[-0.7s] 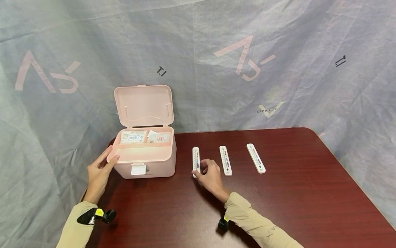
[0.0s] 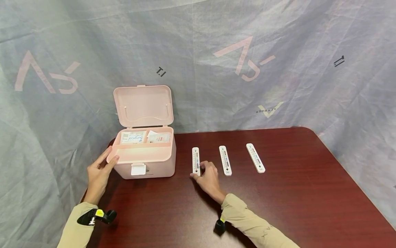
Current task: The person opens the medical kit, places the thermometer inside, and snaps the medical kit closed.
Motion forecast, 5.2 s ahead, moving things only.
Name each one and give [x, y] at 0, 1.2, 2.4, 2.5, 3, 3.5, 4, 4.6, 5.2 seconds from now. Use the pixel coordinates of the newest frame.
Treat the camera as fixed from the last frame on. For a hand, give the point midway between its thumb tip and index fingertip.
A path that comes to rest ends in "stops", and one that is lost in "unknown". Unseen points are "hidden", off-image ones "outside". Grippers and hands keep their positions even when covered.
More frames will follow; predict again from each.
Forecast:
thermometer in white case: [196, 162] [194, 161] [194, 160] [194, 160] [195, 161] [195, 159] [196, 157] [196, 155] [195, 153]
right hand: [196, 171] [197, 170] [200, 169] [200, 169] [201, 169] [202, 167] [203, 166] [203, 163] [203, 161]

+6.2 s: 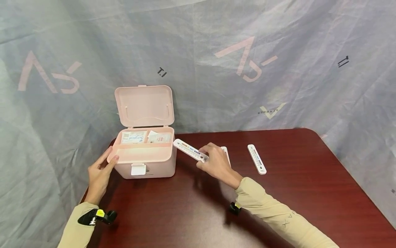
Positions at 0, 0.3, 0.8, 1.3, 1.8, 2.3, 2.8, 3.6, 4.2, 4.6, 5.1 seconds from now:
thermometer in white case: [191, 151] [189, 150] [187, 149] [184, 148] [181, 148] [179, 148] [177, 149] [174, 148] [172, 147] stops
right hand: [200, 159] [198, 158] [197, 157] [194, 155] [192, 155] [190, 155] [188, 154] [185, 153] [182, 152] stops

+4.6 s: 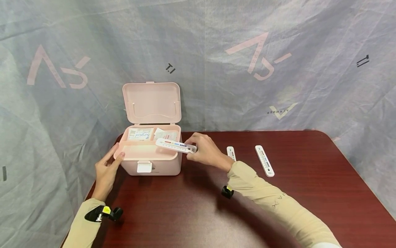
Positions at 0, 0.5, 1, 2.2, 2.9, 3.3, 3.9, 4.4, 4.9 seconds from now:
thermometer in white case: [176, 146] [175, 144] [173, 144] [165, 143] [161, 142] [159, 142] [156, 141] [154, 143] [152, 144]
right hand: [188, 150] [187, 149] [184, 148] [177, 146] [173, 144] [169, 143] [167, 143] [165, 143] [163, 144]

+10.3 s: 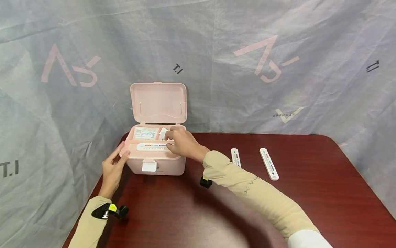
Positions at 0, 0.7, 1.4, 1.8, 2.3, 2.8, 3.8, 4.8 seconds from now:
right hand: [167, 143] [171, 143] [179, 144] [184, 146] [190, 147] [194, 148] [204, 153] [212, 157]

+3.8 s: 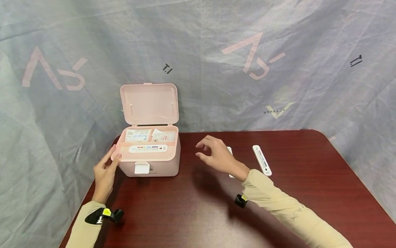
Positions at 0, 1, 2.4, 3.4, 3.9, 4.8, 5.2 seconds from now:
right hand: [197, 152] [205, 156] [219, 159] [226, 162] [229, 164] [232, 168] [232, 169]

